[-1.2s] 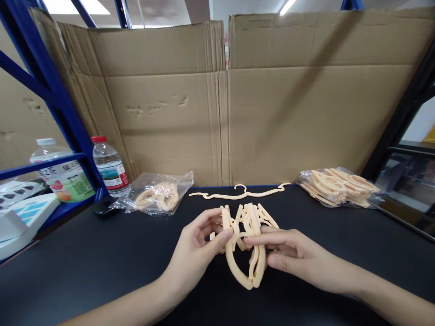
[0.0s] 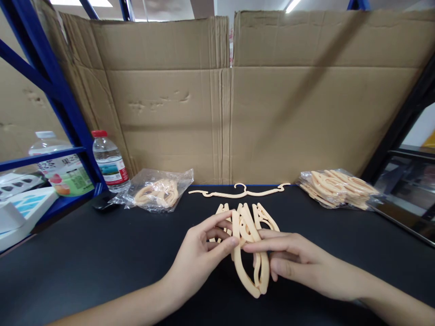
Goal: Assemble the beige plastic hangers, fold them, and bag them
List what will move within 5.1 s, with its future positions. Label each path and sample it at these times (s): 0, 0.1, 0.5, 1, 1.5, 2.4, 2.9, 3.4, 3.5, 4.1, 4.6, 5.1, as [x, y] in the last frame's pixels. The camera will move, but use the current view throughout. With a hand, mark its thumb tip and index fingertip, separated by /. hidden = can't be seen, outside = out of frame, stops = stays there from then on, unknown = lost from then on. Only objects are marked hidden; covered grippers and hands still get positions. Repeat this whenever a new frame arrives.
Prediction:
beige folding hanger: [250, 254] [261, 237] [292, 217] [289, 220] [285, 218] [280, 218] stops
beige folding hanger: [244, 193] [244, 193] [244, 193] [244, 193] [244, 193] [244, 193] [244, 193] [245, 194] [245, 193] [267, 162] [249, 185] [243, 194]
beige folding hanger: [266, 220] [266, 220] [266, 220] [266, 220] [263, 223] [257, 224] stops
beige folding hanger: [243, 220] [243, 220] [243, 220] [244, 224] [239, 224] [234, 223] stops
beige folding hanger: [222, 220] [222, 220] [222, 220] [222, 221] [219, 222] [220, 222] [214, 223] stops
left hand: [238, 238]/[236, 212] [234, 233]/[233, 209] [227, 229]/[231, 212] [245, 287]/[253, 240] [244, 290]/[251, 235] [224, 234]/[231, 216] [209, 217]/[215, 211] [209, 217]/[215, 211] [209, 217]/[215, 211] [209, 210]/[211, 201] [214, 211]/[202, 187] [217, 217]/[216, 203]
right hand: [269, 264]/[246, 248] [275, 239]/[255, 229] [286, 216]/[285, 220] [287, 240]/[276, 210] [254, 254]/[249, 218] [275, 209]/[267, 199] [285, 194]/[290, 202] [273, 191]/[268, 192] [273, 191]/[271, 194] [295, 185]/[295, 185] [290, 207]/[286, 204] [288, 208]/[280, 203]

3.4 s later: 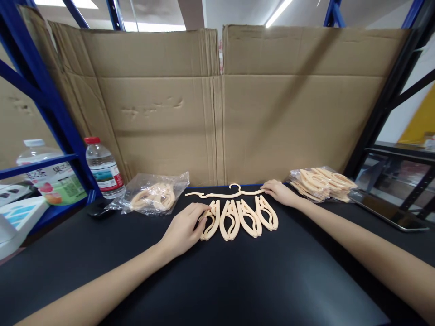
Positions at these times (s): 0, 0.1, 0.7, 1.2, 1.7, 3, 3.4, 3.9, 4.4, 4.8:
beige folding hanger: [239, 193] [239, 193] [254, 165] [240, 186] [236, 193] [242, 203] [245, 237] [243, 237] [243, 244] [257, 226]
left hand: [206, 217]/[212, 210] [206, 217]/[212, 211] [206, 210]/[207, 202] [211, 210]/[198, 189] [213, 216]/[213, 203] [212, 213]/[203, 197] [227, 224]/[224, 223] [234, 233]/[234, 229] [236, 234]/[233, 230] [236, 238]/[235, 221]
right hand: [266, 190]/[261, 191] [265, 189]/[263, 192] [284, 183]/[284, 183] [279, 203]/[276, 201] [278, 204]/[271, 200] [281, 197]/[275, 191] [270, 214]/[275, 209] [261, 246]/[244, 234] [260, 255]/[245, 245] [271, 225]/[257, 217]

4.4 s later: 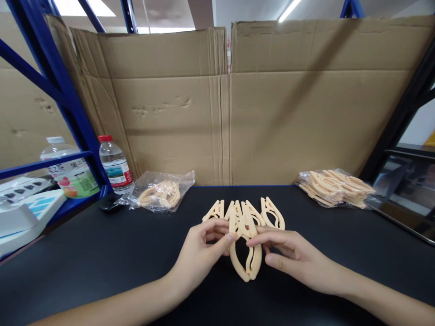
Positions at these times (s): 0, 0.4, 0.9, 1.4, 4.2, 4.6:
beige folding hanger: [273, 215] [273, 215] [273, 215] [273, 215] [260, 190] [259, 191]
beige folding hanger: [245, 247] [261, 229] [295, 217] [296, 222] [275, 192] hidden
beige folding hanger: [233, 213] [233, 213] [233, 213] [234, 219] [227, 194] [227, 194]
beige folding hanger: [214, 214] [214, 214] [214, 214] [212, 216] [210, 195] [210, 195]
clear plastic bag: [158, 190] [158, 190] [158, 190] [158, 190] [158, 190] [169, 190]
left hand: [239, 235]/[236, 231] [239, 240]/[238, 222] [231, 242]/[239, 226] [235, 260]/[247, 235] unknown
right hand: [264, 259]/[248, 247] [277, 228]/[261, 219] [292, 209]/[293, 216] [289, 222]/[282, 205] [259, 212]/[251, 195] [259, 204]/[253, 193]

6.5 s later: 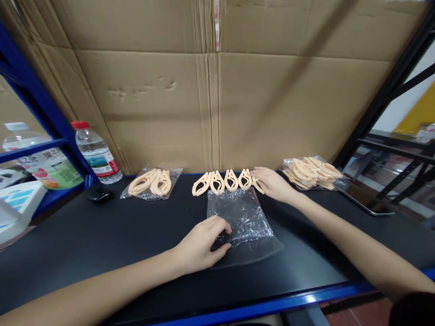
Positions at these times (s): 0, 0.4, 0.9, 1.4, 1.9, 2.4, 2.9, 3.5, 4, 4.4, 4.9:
beige folding hanger: [245, 179] [245, 179] [245, 179] [245, 179] [245, 179] [245, 179] [245, 179] [244, 179] [280, 187] [257, 251] [224, 216]
beige folding hanger: [258, 183] [268, 186] [288, 210] [255, 258] [246, 223] [244, 214] [248, 205] stops
left hand: [227, 243]/[231, 237] [222, 240]/[231, 249] [229, 250]/[243, 248] [229, 250]/[245, 244] [228, 252]/[246, 242] [229, 253]/[248, 243] [230, 252]/[249, 241] [228, 253]/[243, 250] [229, 252]/[245, 247] [229, 249]/[247, 237] [223, 247]/[245, 232]
right hand: [256, 182]/[246, 177] [278, 184]/[263, 182] [316, 217]/[305, 209] [290, 294]/[263, 277] [253, 247]/[250, 251] [243, 235]/[237, 226] [250, 224]/[247, 219] [255, 179]/[239, 175] [289, 184]/[285, 186] [272, 273]/[260, 263] [230, 259]/[228, 243]

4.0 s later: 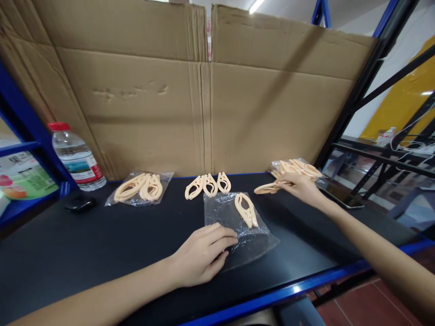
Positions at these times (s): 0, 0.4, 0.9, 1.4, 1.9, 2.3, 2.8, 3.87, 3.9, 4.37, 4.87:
beige folding hanger: [271, 187] [254, 246] [219, 217] [216, 210] stops
beige folding hanger: [224, 183] [224, 183] [224, 183] [224, 183] [223, 184] [255, 183] [267, 245] [241, 205] stops
beige folding hanger: [209, 186] [209, 186] [209, 186] [209, 186] [209, 186] [209, 186] [209, 186] [209, 186] [209, 186] [210, 185] [241, 180]
clear plastic bag: [238, 229] [237, 225] [235, 221] [234, 224] [235, 224] [236, 224] [236, 219] [231, 221] [232, 221] [235, 224] [234, 224]
left hand: [227, 251]/[242, 245] [227, 249]/[243, 235] [221, 247]/[241, 230] [217, 249]/[239, 231] [220, 252]/[241, 240] [222, 250]/[243, 239] [222, 244]/[241, 228] [217, 247]/[244, 234] [217, 248]/[243, 235] [216, 254]/[241, 240] [215, 253]/[240, 240]
right hand: [278, 183]/[275, 186] [269, 264]/[258, 257] [228, 259]/[225, 244] [235, 264]/[235, 252] [228, 181]/[218, 180] [266, 183]/[259, 183] [304, 275]/[279, 274] [243, 225]/[241, 225] [242, 222]/[243, 223] [219, 180]/[207, 179] [251, 180]/[247, 181]

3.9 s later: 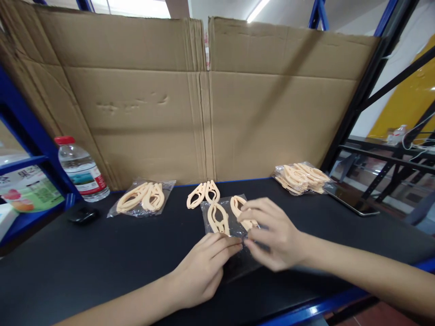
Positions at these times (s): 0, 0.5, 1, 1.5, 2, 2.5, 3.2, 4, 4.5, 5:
beige folding hanger: [212, 192] [212, 193] [244, 187] [288, 265] [217, 220] stops
beige folding hanger: [196, 196] [196, 196] [196, 196] [196, 196] [196, 196] [196, 196] [222, 184] [231, 215] [230, 215] [226, 218]
left hand: [219, 263]/[246, 249] [218, 270]/[244, 255] [216, 269]/[243, 255] [218, 259]/[244, 245] [218, 259]/[239, 237] [217, 264]/[241, 248] [216, 263]/[238, 256] [220, 250]/[240, 237] [220, 245]/[238, 236] [207, 261]/[216, 252]
right hand: [245, 236]/[246, 236] [221, 187]/[208, 186] [254, 187]/[250, 188] [330, 282]/[309, 284] [232, 258]/[225, 251] [223, 192]/[209, 190] [236, 181]/[230, 181] [244, 240]/[242, 238] [240, 230]/[242, 233] [271, 242]/[261, 226]

